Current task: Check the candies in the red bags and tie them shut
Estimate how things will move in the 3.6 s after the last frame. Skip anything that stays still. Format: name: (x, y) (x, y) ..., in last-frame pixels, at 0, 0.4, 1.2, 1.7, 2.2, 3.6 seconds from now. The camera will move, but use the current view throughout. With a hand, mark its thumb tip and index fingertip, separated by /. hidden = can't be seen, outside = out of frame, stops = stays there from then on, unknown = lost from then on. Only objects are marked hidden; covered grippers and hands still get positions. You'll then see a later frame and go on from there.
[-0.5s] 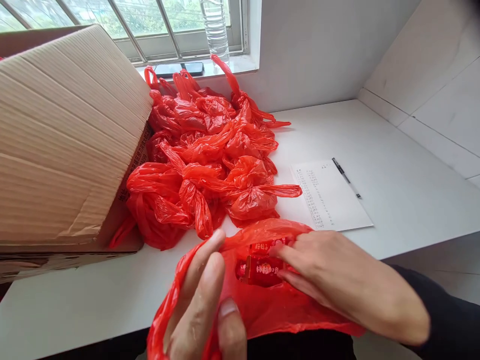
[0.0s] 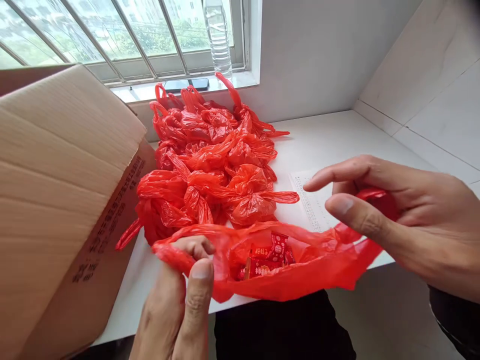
red plastic bag of candies: (270, 262) (282, 280) (272, 300) (259, 293) (253, 274) (250, 259)
left hand: (200, 262)/(207, 263) (236, 261)/(243, 260) (269, 268)/(271, 221) (249, 231)/(275, 233) (252, 253)/(256, 242) (255, 269)/(260, 240)
right hand: (325, 210)/(312, 196) (245, 250)/(228, 195) (183, 221)/(169, 218) (238, 214)/(229, 215) (246, 207)/(226, 216) (277, 254)/(258, 237)

